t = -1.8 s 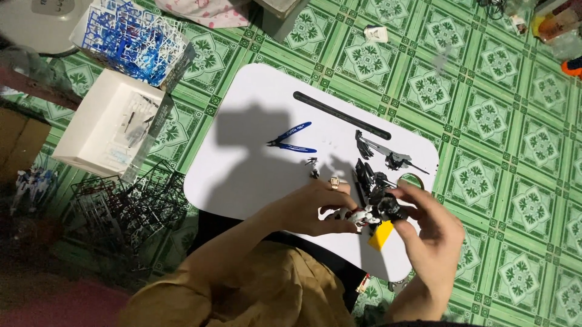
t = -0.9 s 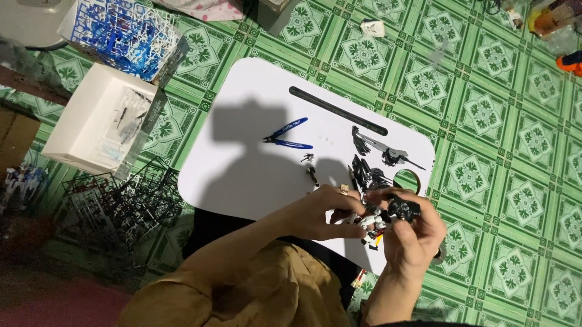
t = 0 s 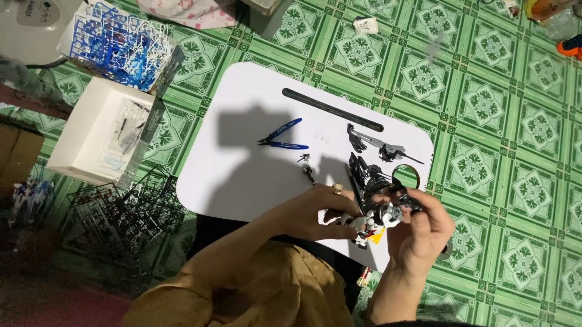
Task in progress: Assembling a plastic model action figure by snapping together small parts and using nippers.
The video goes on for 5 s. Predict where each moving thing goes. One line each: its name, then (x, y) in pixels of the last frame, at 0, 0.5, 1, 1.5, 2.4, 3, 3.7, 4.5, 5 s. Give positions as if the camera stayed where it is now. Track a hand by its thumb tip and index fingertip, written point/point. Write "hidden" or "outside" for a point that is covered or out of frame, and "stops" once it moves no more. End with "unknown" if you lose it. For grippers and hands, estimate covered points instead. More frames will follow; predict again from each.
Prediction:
black and white robot figure: (377, 218) (375, 223) (376, 223) (377, 228) (379, 232) (381, 234) (385, 235) (381, 236) (374, 226)
left hand: (356, 235)/(357, 227) (358, 245)/(360, 223) (358, 242)/(361, 224) (359, 247)/(360, 227) (357, 254)/(359, 235) (357, 256)/(359, 240) (360, 253)/(364, 236) (358, 256)/(356, 239) (361, 245)/(361, 232)
right hand: (417, 214)/(406, 193) (423, 221)/(404, 206) (391, 234)/(400, 207) (412, 230)/(401, 212) (418, 229)/(403, 214) (422, 226)/(415, 206) (406, 246)/(417, 225) (405, 249)/(419, 229) (403, 232)/(410, 218)

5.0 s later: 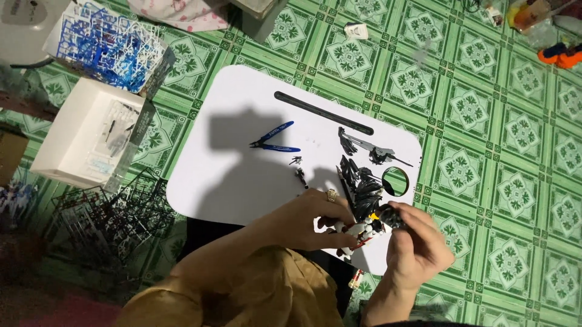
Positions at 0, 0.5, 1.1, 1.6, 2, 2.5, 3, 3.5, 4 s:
black and white robot figure: (368, 227) (373, 227) (368, 222) (369, 204) (372, 203) (374, 202) (377, 204) (378, 222) (371, 220)
left hand: (355, 246)/(355, 233) (360, 246)/(361, 230) (356, 241)/(358, 221) (361, 223)/(357, 200) (368, 226)/(359, 205) (366, 226)/(360, 212) (369, 228)/(360, 207) (361, 240)/(360, 231) (360, 241)/(357, 228)
right hand: (396, 233)/(403, 219) (395, 237)/(408, 215) (393, 235)/(402, 211) (406, 218)/(416, 216) (385, 215)/(396, 206) (366, 210)/(404, 205) (368, 212)/(406, 203) (408, 226)/(407, 213) (400, 220)/(397, 213)

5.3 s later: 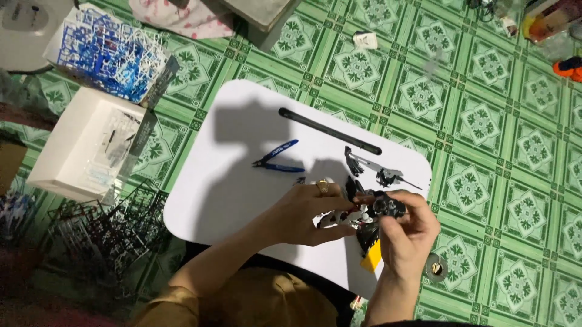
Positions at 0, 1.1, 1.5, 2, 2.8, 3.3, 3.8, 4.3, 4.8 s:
black and white robot figure: (366, 213) (425, 153) (424, 145) (416, 148) (418, 155) (413, 159) (408, 156) stops
left hand: (353, 231)/(356, 208) (424, 134)/(423, 118) (422, 122)/(426, 98) (421, 122)/(424, 103) (416, 130)/(426, 108) (410, 137)/(419, 112) (404, 132)/(408, 119) (402, 128)/(409, 117) (407, 134)/(419, 117)
right hand: (384, 218)/(390, 199) (433, 166)/(422, 153) (443, 156)/(430, 151) (437, 156)/(446, 144) (432, 162)/(454, 148) (428, 164)/(451, 149) stops

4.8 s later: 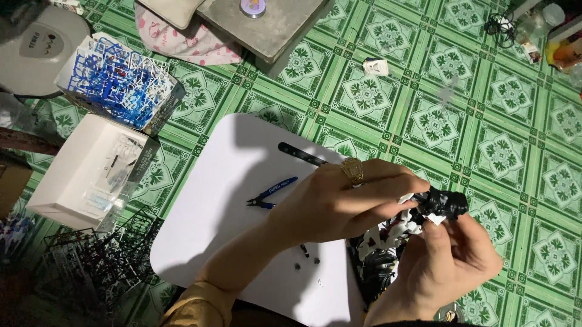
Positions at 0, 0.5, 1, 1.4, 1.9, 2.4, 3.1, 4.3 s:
black and white robot figure: (407, 225) (417, 226) (417, 227) (420, 229) (414, 232) (394, 248) (338, 251) (356, 292)
small black model arm piece: hidden (403, 191) (398, 200) (395, 199) (396, 203) (393, 202) (407, 244) (430, 263)
left hand: (404, 206)/(418, 189) (408, 207)/(415, 181) (408, 210)/(416, 194) (409, 212)/(415, 194) (396, 212)/(412, 191) (393, 209)/(409, 195) (398, 248)/(408, 233) (422, 271)/(447, 258)
right hand: (432, 226)/(456, 215) (438, 224)/(467, 212) (434, 228)/(458, 214) (439, 229)/(461, 213) (429, 230)/(455, 215) (413, 231)/(427, 215) (343, 247)/(349, 240) (438, 265)/(440, 256)

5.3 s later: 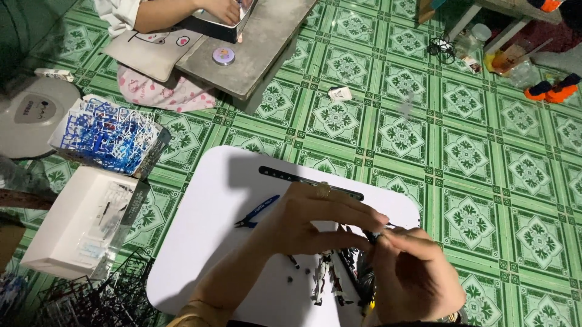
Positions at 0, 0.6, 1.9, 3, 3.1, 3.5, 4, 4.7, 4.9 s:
small black model arm piece: (374, 236) (378, 236) (381, 234) (379, 242) (379, 242) (381, 240) (384, 243) (391, 225) (390, 223)
left hand: (367, 250)/(378, 223) (372, 245)/(374, 226) (372, 234)/(382, 223) (367, 248)/(382, 230) (367, 247)/(383, 231) (373, 245)/(385, 226) (374, 249)/(388, 231) (375, 238)/(386, 213) (375, 233)/(385, 210)
right hand: (378, 236)/(382, 236) (382, 238)/(389, 242) (391, 241)/(390, 240) (383, 247)/(391, 243) (385, 242)/(395, 241) (392, 244)/(395, 240) (393, 243)/(395, 242) (403, 234)/(406, 227) (404, 229)/(405, 226)

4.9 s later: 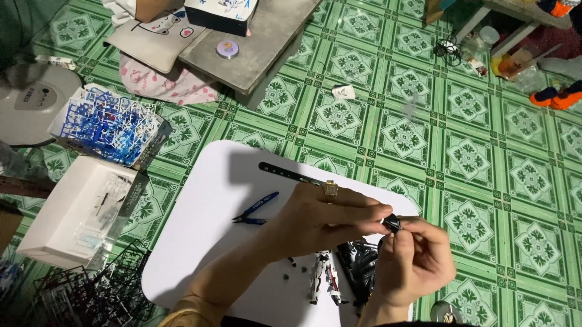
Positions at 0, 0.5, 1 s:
left hand: (375, 233)/(386, 210) (383, 223)/(397, 216) (378, 224)/(392, 214)
right hand: (404, 231)/(405, 227) (395, 229)/(399, 225) (391, 228)/(394, 227)

